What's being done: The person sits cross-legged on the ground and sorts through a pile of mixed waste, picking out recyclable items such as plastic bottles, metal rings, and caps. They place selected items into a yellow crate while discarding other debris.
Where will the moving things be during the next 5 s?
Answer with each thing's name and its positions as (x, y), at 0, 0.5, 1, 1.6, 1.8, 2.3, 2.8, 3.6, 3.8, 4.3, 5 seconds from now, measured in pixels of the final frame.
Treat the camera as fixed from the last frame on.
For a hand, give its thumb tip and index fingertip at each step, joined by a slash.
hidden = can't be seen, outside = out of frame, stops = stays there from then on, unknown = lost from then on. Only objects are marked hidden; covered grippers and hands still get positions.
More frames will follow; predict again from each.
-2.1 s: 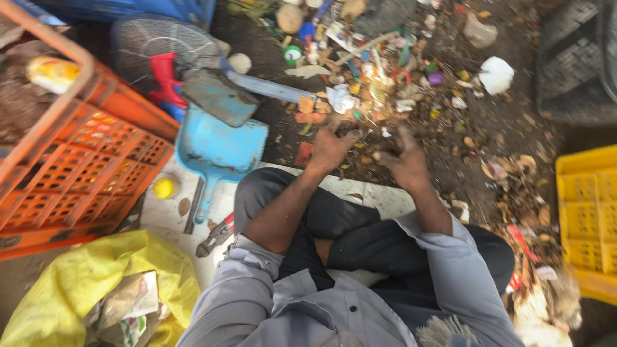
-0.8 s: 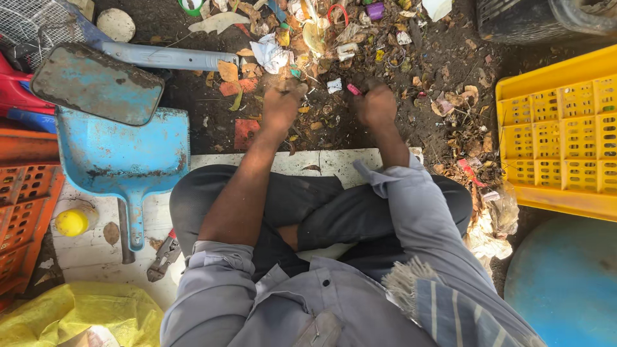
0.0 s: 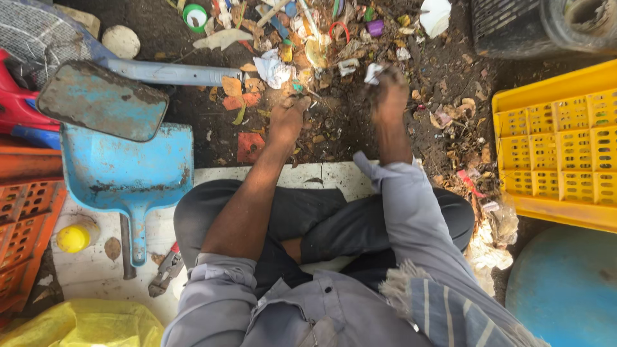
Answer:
square white plastic frame: (348, 67) (365, 61) (295, 109) (269, 94) (274, 90) (276, 100) (286, 94) (301, 121) hidden hidden hidden
rounded white plastic piece: hidden hidden hidden hidden hidden hidden hidden (321, 103) (302, 117) (290, 95) (292, 102)
small flat white scrap: (373, 73) (359, 91) (359, 91) (359, 91) (359, 91) (359, 91) (359, 91) hidden hidden hidden hidden
left hand: (306, 100)/(308, 107) (294, 88)/(304, 100) (288, 86)/(291, 85) (262, 70)/(260, 64) (263, 68)/(268, 64) (272, 70)/(277, 74) (281, 73)/(286, 72) (292, 83)/(298, 91) (306, 94)/(300, 93) (283, 76)/(280, 75) (283, 77)/(285, 76)
right hand: (379, 80)/(380, 71) (369, 68)/(371, 66) (331, 116)/(338, 107) (304, 92)/(314, 83) (327, 95)/(330, 97) (307, 89)/(315, 70) (316, 78)/(325, 69) (334, 88)/(336, 92) (338, 88)/(357, 82) (320, 55)/(327, 60) (340, 67)/(341, 61)

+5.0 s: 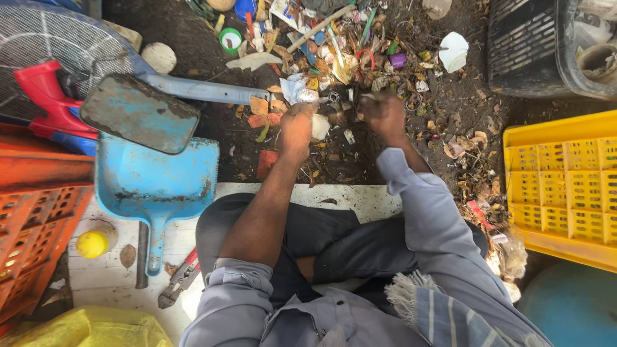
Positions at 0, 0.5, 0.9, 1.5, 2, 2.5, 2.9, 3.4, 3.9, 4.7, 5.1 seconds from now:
rounded white plastic piece: (319, 126) (322, 130) (322, 133) (301, 129) (161, 54) (312, 133) (392, 150) hidden hidden hidden hidden
small brass ring: hidden hidden hidden hidden hidden hidden hidden hidden (412, 128) (514, 150) hidden
left hand: (312, 102)/(313, 101) (319, 108)/(321, 106) (321, 107)/(323, 108) (300, 110)/(302, 105) (123, 8)/(147, 22) (290, 116)/(298, 122) (394, 127)/(391, 123) (609, 98)/(569, 77) (265, 111)/(275, 107) (299, 110)/(306, 109) (293, 123)/(300, 126)
right hand: (366, 95)/(367, 90) (352, 92)/(358, 86) (368, 114)/(373, 105) (376, 140)/(378, 132) (366, 139)/(370, 127) (366, 136)/(357, 133) (362, 130)/(362, 124) (374, 134)/(374, 124) (450, 107)/(418, 104) (512, 158)/(520, 150) outside

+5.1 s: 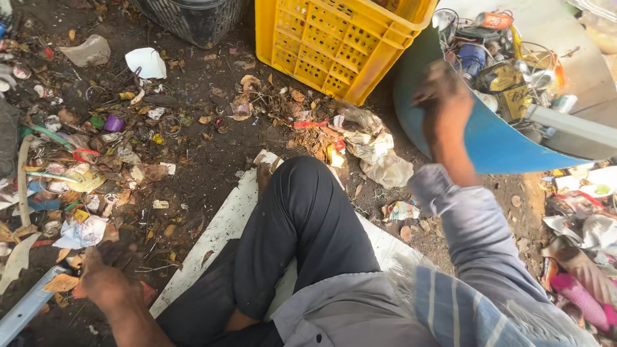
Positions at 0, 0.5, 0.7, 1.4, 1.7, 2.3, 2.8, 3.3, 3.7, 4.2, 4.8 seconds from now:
red plastic ring: (85, 156) (85, 156) (85, 156) (85, 156) (85, 156) (85, 156) (85, 156) (139, 75) (187, 101) stops
dark round scrap piece: hidden hidden hidden hidden hidden hidden hidden (173, 90) (329, 95) hidden hidden
bunch of metal rings and wire bits: hidden hidden hidden (132, 214) hidden hidden hidden hidden hidden (131, 247) (125, 225)
left hand: (87, 250)/(104, 240) (101, 230)/(105, 229) (93, 223)/(109, 223) (104, 209)/(123, 203) (104, 208)/(114, 203) (91, 208)/(103, 204) (117, 210)/(115, 204) (111, 215)/(107, 204) (105, 232)/(110, 224) (113, 231)/(113, 227) (107, 214)/(120, 207)
right hand: (419, 75)/(415, 71) (193, 129)/(192, 118) (187, 109)/(194, 100) (142, 167)/(150, 162) (142, 117)/(142, 107) (155, 126)/(154, 119) (116, 149)/(91, 132) (162, 107)/(159, 82) (321, 107)/(326, 97) (489, 204)/(494, 204) (179, 134)/(168, 127)

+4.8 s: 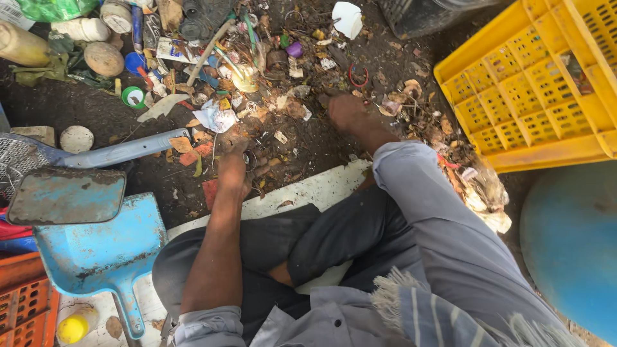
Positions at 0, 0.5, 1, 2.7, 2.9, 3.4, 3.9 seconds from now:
red plastic ring: (359, 76) (353, 70) (440, 110) hidden hidden hidden hidden
left hand: (243, 142)/(253, 143) (238, 131)/(252, 137) (247, 151)/(255, 142) (277, 148)/(266, 145) (304, 172)/(291, 157) (232, 131)/(234, 132) (263, 155)/(263, 144)
right hand: (327, 111)/(321, 100) (355, 85)/(358, 78) (437, 124)/(440, 120) (532, 180)/(546, 164) (376, 155)/(376, 138) (271, 151)/(268, 148) (291, 125)/(292, 117)

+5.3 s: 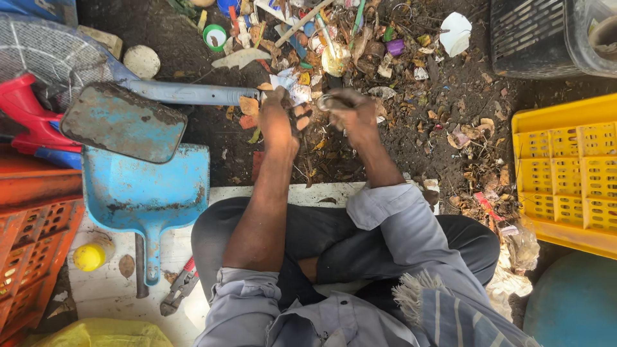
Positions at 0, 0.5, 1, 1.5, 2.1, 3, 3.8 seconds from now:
crumpled white paper: (292, 86) (336, 113) (369, 141) (476, 161) stops
bunch of metal rings and wire bits: hidden (262, 100) (231, 98) (230, 107) (278, 105) (341, 151) (338, 184)
left hand: (277, 93)/(284, 90) (251, 81)/(259, 75) (211, 72)/(222, 67) (211, 80)/(223, 74) (274, 77)/(283, 82) (339, 128)/(349, 133) (332, 173)/(332, 165)
right hand: (332, 104)/(334, 99) (359, 127)/(361, 125) (389, 143)/(388, 136) (284, 165)/(279, 138) (440, 127)/(441, 126) (396, 178)/(394, 171) (346, 192)/(346, 189)

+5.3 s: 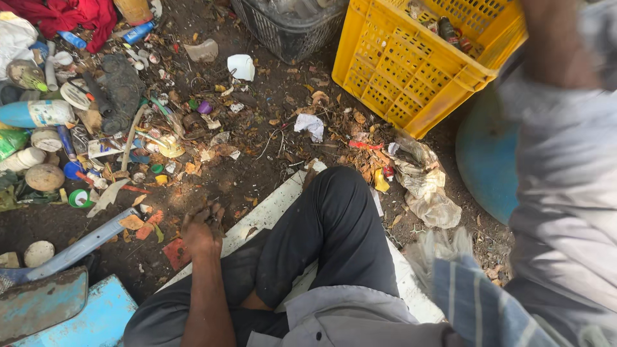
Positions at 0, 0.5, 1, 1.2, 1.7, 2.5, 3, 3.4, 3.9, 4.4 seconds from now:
left hand: (205, 211)/(200, 203) (204, 205)/(183, 192) (179, 198)/(171, 193) (187, 197)/(163, 191) (198, 187)/(188, 182) (196, 185)/(200, 182) (190, 186)/(196, 183) (190, 185)/(198, 182) (181, 188)/(188, 184) (181, 190)/(185, 186)

